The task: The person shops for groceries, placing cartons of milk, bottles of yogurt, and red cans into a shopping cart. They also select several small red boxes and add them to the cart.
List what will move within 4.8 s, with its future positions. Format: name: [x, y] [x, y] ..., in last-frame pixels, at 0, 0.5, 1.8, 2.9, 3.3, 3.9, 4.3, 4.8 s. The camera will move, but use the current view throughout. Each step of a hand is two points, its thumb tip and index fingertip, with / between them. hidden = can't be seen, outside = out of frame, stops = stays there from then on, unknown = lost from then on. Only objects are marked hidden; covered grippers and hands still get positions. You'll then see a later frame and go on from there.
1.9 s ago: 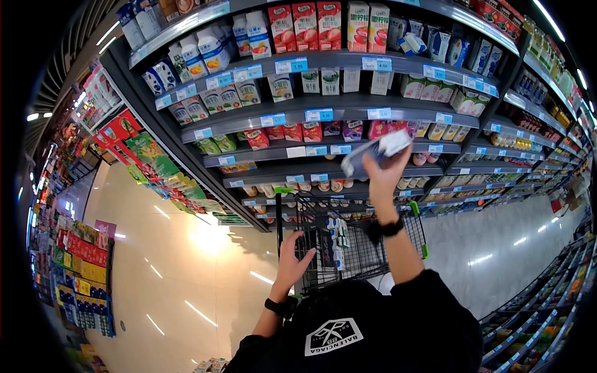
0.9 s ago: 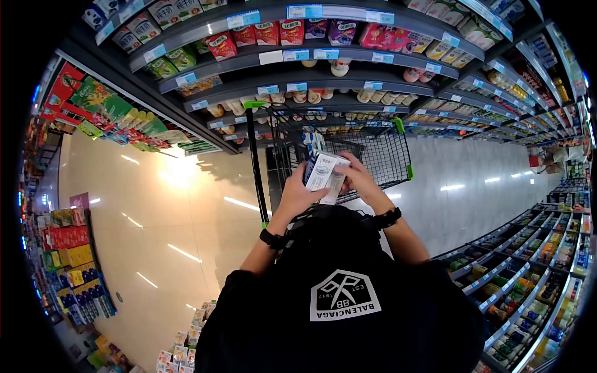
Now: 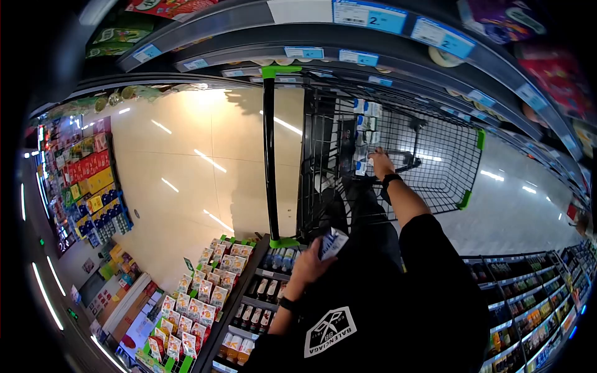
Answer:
black shopping cart with green corners: [382, 154] [382, 154] [387, 155] [392, 170] [398, 169] [418, 170] [426, 166] [433, 158]
blue and white drink carton: [366, 164] [376, 157] stops
blue and white drink carton: [332, 244] [335, 237] [385, 155] stops
left hand: [335, 256]/[320, 235] [337, 250]/[324, 231] [290, 186]/[273, 186] [298, 218]/[271, 202] [314, 227]/[286, 215] [346, 233]/[318, 223] [362, 221]/[335, 205] [377, 195]/[360, 176]
right hand: [379, 162]/[369, 155] [349, 187]/[348, 192] [390, 177]/[392, 170] [386, 289]/[392, 280] [406, 289]/[407, 282] [450, 287]/[451, 282] [453, 278]/[455, 271] [498, 239]/[504, 232]

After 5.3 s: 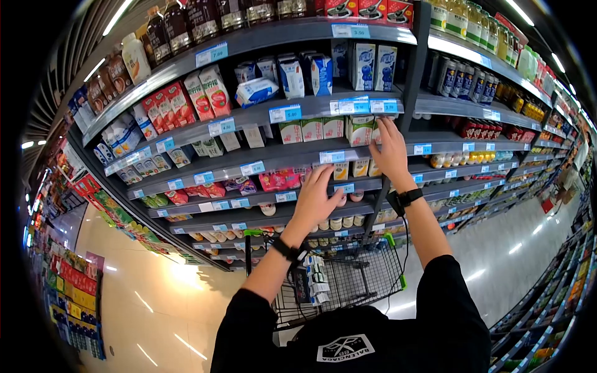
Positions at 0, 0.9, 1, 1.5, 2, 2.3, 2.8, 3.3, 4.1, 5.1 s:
green and pink milk carton: [382, 131] [383, 150] [391, 171] [369, 261] [346, 293] [331, 299] [336, 296] [323, 259] stops
green and pink milk carton: [360, 131] [361, 157] [356, 183] [298, 298] [323, 333] [333, 342] [328, 337] [331, 331] [327, 298] [328, 268]
left hand: [340, 188]/[333, 166] [359, 169]/[364, 152] [354, 189]/[351, 171] [301, 294]/[291, 291] [328, 332]/[316, 328] [337, 341]/[326, 338] [330, 336]/[321, 336] [333, 330]/[325, 330] [329, 299]/[317, 297] [333, 312]/[324, 311]
right hand: [374, 140]/[380, 119] [396, 160]/[396, 144] [398, 174]/[407, 160] [373, 250]/[373, 255] [346, 288]/[339, 286] [332, 297]/[327, 299] [336, 294]/[334, 289] [322, 261]/[321, 256] [320, 284]/[323, 288] [318, 267]/[330, 270]

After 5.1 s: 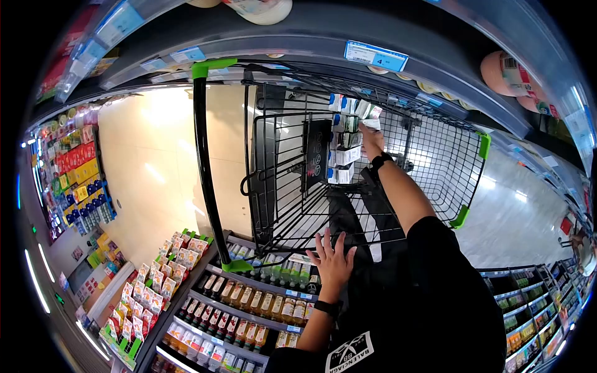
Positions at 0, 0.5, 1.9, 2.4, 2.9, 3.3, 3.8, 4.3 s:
green and pink milk carton: [371, 125] [365, 135] [368, 129] stops
left hand: [354, 246]/[342, 233] [354, 246]/[343, 236] [288, 286]/[291, 275] [319, 292]/[320, 286] [331, 305]/[327, 300] [333, 309]/[332, 304] [335, 337]/[337, 334] [335, 332]/[338, 329]
right hand: [356, 123]/[373, 130] [359, 144]/[370, 125] [408, 298]/[411, 292] [426, 303]/[429, 296] [420, 307]/[420, 302] [421, 305]/[420, 300] stops

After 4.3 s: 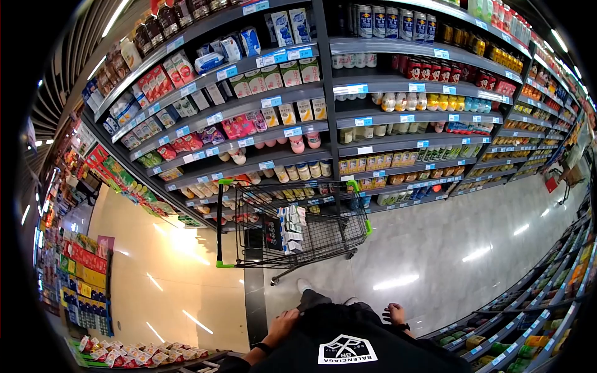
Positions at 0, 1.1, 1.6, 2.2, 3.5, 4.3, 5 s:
smartphone: hidden hidden [270, 325] [274, 322] [284, 313] hidden hidden
left hand: [296, 317]/[297, 312] [293, 318]/[291, 315] [275, 326]/[285, 312] [278, 320]/[277, 314] [292, 310]/[290, 309] [287, 312]/[292, 315] [289, 306]/[289, 312]

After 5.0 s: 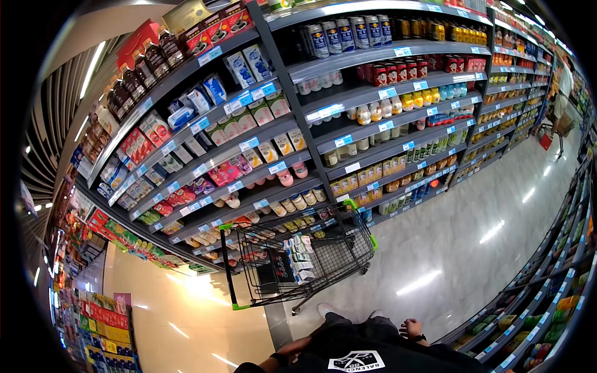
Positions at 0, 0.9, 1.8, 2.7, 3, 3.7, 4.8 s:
black shopping cart with green corners: [303, 256] [303, 256] [299, 259] [317, 257] [332, 251] [369, 238] [393, 220]
left hand: [310, 334]/[312, 340] [295, 328]/[293, 332] [241, 286]/[235, 289] [262, 289]/[253, 289] [277, 291]/[263, 287] [312, 277]/[296, 274] [343, 256]/[337, 261]
right hand: [405, 319]/[405, 318] [398, 321]/[398, 320] [383, 325]/[384, 324] [398, 336]/[397, 337] [418, 335]/[417, 335] [442, 257]/[442, 254] [341, 71]/[341, 65]

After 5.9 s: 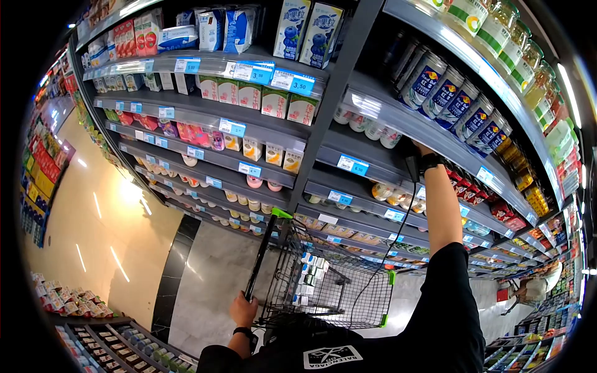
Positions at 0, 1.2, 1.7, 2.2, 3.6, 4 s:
pack of white yogurt bottles: [368, 127] [375, 135] [373, 131] [389, 146] [335, 298] [317, 297]
left hand: [254, 296]/[245, 297] [253, 295]/[244, 297] [253, 295]/[244, 296] [252, 295]/[244, 296] [310, 295]/[311, 284] [280, 269]/[260, 247]
right hand: [412, 123]/[417, 117] [388, 143]/[396, 138] [392, 131]/[399, 119] [421, 135]/[415, 131] [341, 297]/[342, 296] [319, 292]/[321, 290]

